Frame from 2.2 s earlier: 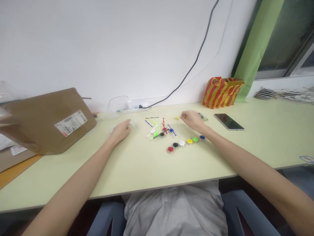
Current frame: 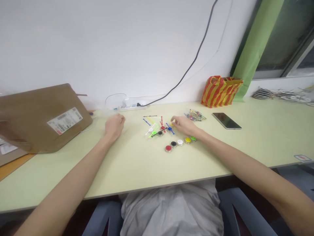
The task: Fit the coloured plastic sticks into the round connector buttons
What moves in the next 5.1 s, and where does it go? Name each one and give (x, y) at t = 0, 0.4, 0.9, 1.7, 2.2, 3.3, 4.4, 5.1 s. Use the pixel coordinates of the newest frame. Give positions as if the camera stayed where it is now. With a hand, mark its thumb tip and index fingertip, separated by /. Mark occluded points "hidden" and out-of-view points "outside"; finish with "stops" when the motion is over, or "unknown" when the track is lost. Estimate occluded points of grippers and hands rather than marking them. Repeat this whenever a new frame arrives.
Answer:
clear plastic zip bag: (119, 117) (120, 111) (125, 113) (136, 117) (142, 119) (154, 125) (154, 126) (154, 124)
yellow plastic pointer with round hub: (172, 125) (172, 125) (172, 125) (171, 124) (173, 115) (156, 124) (156, 125) (155, 128)
left hand: (124, 119)/(125, 121) (125, 117)/(125, 117) (124, 119)/(125, 115) (135, 116)/(137, 113) (137, 118)/(140, 116) (155, 128)/(157, 120) (149, 126)/(159, 118) (155, 132)/(151, 109)
right hand: (173, 123)/(171, 123) (171, 124)/(171, 121) (170, 125)/(163, 117) (175, 125)/(172, 119) (182, 116)/(175, 114) (163, 121)/(165, 124) (163, 121)/(164, 122) (164, 121)/(162, 126)

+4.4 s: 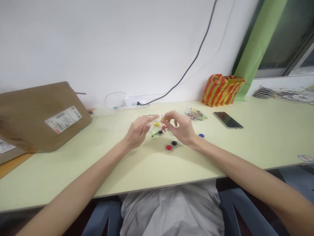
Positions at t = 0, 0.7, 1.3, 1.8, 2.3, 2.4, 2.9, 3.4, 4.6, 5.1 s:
clear plastic zip bag: (154, 126) (154, 123) (136, 104) (143, 108) (145, 118) (147, 121) (148, 117) (151, 125) (143, 113) (150, 115)
yellow plastic pointer with round hub: (156, 125) (155, 127) (143, 109) (150, 117) (138, 127) (138, 129) (140, 127) (145, 132) (142, 121) (144, 124)
blue plastic pointer with round hub: (170, 128) (170, 128) (170, 128) (175, 119) (172, 107) (168, 112) (170, 109) (157, 120) (140, 115) (143, 119)
left hand: (149, 125)/(159, 117) (156, 131)/(151, 108) (143, 117)/(133, 106) (144, 118)/(140, 110) (141, 115)/(138, 119) (141, 115)/(138, 119) (137, 111)/(135, 121) (145, 118)/(147, 118) (144, 118)/(140, 113) (147, 122)/(144, 115)
right hand: (164, 120)/(164, 122) (165, 120)/(162, 125) (170, 121)/(169, 120) (179, 118)/(177, 117) (182, 105)/(177, 107) (177, 110)/(173, 110) (178, 109)/(174, 105) (166, 119)/(165, 123) (164, 132)/(169, 134) (168, 123)/(169, 126)

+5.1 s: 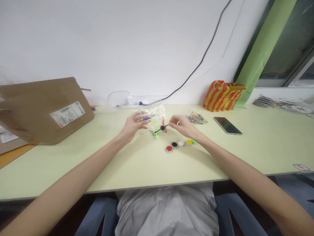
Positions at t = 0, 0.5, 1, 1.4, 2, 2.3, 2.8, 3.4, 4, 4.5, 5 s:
clear plastic zip bag: (153, 115) (158, 120) (158, 127) (157, 127) (151, 116) (145, 114) (146, 112) (153, 119) (156, 124) (161, 128) (155, 129)
yellow plastic pointer with round hub: (147, 124) (149, 128) (153, 134) (153, 135) (147, 125) (145, 121) (144, 121) (148, 128) (148, 131) (153, 137) (152, 137)
blue plastic pointer with round hub: (146, 119) hidden hidden hidden hidden (140, 121) (139, 121) (145, 124) (146, 126) (152, 133) (145, 129)
black plastic pointer with round hub: (162, 128) (177, 109) (159, 121) (156, 124) (147, 115) (143, 113) (143, 112) (149, 119) (151, 123) (157, 128) (154, 132)
red plastic pointer with round hub: (165, 128) (165, 128) (165, 128) (165, 128) (164, 128) (165, 129) (170, 124) (180, 110) (177, 110) (162, 119) (155, 124)
left hand: (150, 122)/(147, 115) (153, 122)/(151, 117) (156, 129)/(156, 121) (156, 129)/(158, 121) (149, 118)/(146, 110) (145, 113)/(142, 110) (144, 113)/(140, 109) (146, 114)/(149, 115) (147, 114)/(151, 115) (155, 127)/(158, 120) (157, 128)/(158, 121)
right hand: (170, 124)/(171, 127) (185, 104)/(185, 107) (168, 118)/(166, 118) (163, 123)/(167, 125) (168, 130)/(162, 128) (169, 130)/(169, 134) (175, 121)/(172, 122) (188, 107)/(183, 108) (186, 106)/(184, 107) (170, 116)/(173, 116) (164, 123)/(163, 126)

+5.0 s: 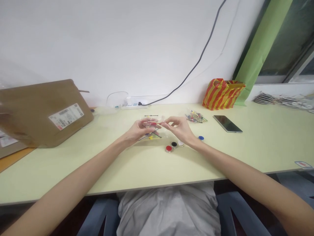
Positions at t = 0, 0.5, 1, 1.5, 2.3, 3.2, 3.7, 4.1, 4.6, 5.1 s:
clear plastic zip bag: (154, 129) (143, 117) (152, 120) (153, 124) (159, 129) (152, 127) (153, 130) (150, 126) (149, 123) (146, 119)
yellow plastic pointer with round hub: (151, 138) (144, 125) (147, 128) (147, 131) (149, 137) (148, 133) (150, 137) (148, 133) (146, 131) (145, 126)
blue plastic pointer with round hub: (144, 129) (138, 126) (142, 127) (142, 131) (146, 134) (144, 131) (145, 135) (143, 131) (142, 129) (139, 127)
black plastic pointer with round hub: (154, 132) (152, 130) (150, 128) (148, 127) hidden hidden hidden hidden hidden hidden
red plastic pointer with round hub: (154, 124) (144, 112) (155, 119) (159, 124) (163, 131) (159, 124) (157, 127) (152, 120) (149, 117) (145, 114)
green plastic pointer with round hub: (155, 132) (155, 132) (168, 124) (172, 112) (162, 118) (148, 120) (150, 124) (146, 120) (143, 118) (140, 116)
left hand: (155, 128)/(157, 121) (145, 115)/(142, 112) (149, 118)/(147, 114) (151, 121)/(151, 117) (155, 127)/(156, 121) (154, 123)/(153, 119) (156, 129)/(158, 123) (154, 123)/(154, 119) (151, 120)/(150, 117) (147, 117)/(145, 112)
right hand: (162, 123)/(162, 126) (159, 139)/(154, 138) (172, 120)/(169, 122) (179, 109)/(179, 108) (169, 115)/(173, 118) (166, 125)/(165, 127) (162, 127)/(161, 128) (165, 123)/(160, 118) (171, 121)/(165, 120) (159, 137)/(154, 137)

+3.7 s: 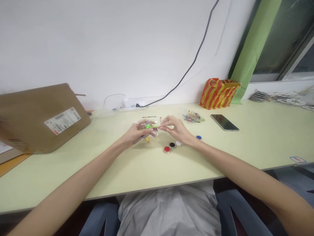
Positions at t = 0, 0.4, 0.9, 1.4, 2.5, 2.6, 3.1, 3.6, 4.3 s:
clear plastic zip bag: (151, 132) (148, 127) (146, 125) (144, 121) (150, 126) stops
yellow plastic pointer with round hub: (148, 139) (146, 135) (144, 133) (143, 128) (146, 134) stops
blue plastic pointer with round hub: (143, 137) (141, 133) (140, 131) (137, 129) (140, 133) stops
red plastic pointer with round hub: (155, 128) (149, 122) (146, 119) (143, 116) (150, 122) stops
green plastic pointer with round hub: (148, 126) (144, 122) (141, 120) (138, 118) (143, 121) stops
white plastic pointer with round hub: (149, 131) (149, 131) (149, 131) (149, 131) (169, 112) (169, 110) (165, 116) (164, 115) (160, 121)
left hand: (154, 131)/(155, 125) (151, 125)/(151, 121) (148, 122)/(148, 119) (145, 119)/(142, 114) (149, 125)/(149, 119) (150, 125)/(150, 120) (150, 126)/(150, 120) (150, 125)/(150, 120) (149, 123)/(150, 119)
right hand: (160, 128)/(159, 130) (163, 124)/(158, 119) (168, 122)/(163, 122) (157, 139)/(152, 138) (178, 105)/(175, 109) (178, 105)/(175, 108) (171, 112)/(171, 113) (171, 112)/(168, 112) (167, 116)/(165, 117)

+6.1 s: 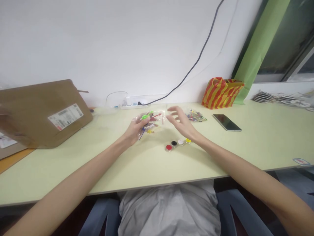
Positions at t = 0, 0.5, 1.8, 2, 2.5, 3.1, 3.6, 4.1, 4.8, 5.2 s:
clear plastic zip bag: (150, 124) (154, 121) (151, 125) (153, 125) (156, 124) (155, 130) (155, 131) (159, 132) (158, 134) (157, 137)
yellow plastic pointer with round hub: (149, 131) hidden (155, 129) (157, 129) (159, 127) (160, 133) (161, 134) (164, 133) (164, 135) (163, 138)
blue plastic pointer with round hub: (143, 130) (150, 129) hidden hidden hidden (158, 137) (158, 137) (162, 138) (161, 139) (160, 142)
black plastic pointer with round hub: hidden (149, 125) hidden hidden hidden (152, 135) (153, 135) (157, 136) (156, 137) (155, 139)
red plastic pointer with round hub: (151, 117) (152, 124) (147, 126) (148, 127) (151, 124) (151, 128) (152, 129) (155, 130) (154, 132) (153, 134)
green plastic pointer with round hub: (145, 117) (149, 120) (146, 127) (146, 128) (149, 126) (148, 133) (150, 135) (153, 136) (152, 138) (151, 141)
left hand: (151, 119)/(153, 115) (152, 121)/(152, 116) (150, 118)/(143, 120) (152, 121)/(146, 119) (150, 117)/(146, 118) (148, 114)/(148, 114) (146, 116)/(148, 116) (147, 119)/(151, 121) (152, 120)/(153, 120) (156, 123)/(156, 123)
right hand: (166, 116)/(167, 113) (166, 111)/(166, 115) (155, 116)/(154, 103) (157, 117)/(155, 118) (163, 113)/(158, 115) (162, 113)/(158, 112) (166, 118)/(159, 115) (170, 119)/(161, 119) (162, 117)/(161, 112) (157, 121)/(157, 123)

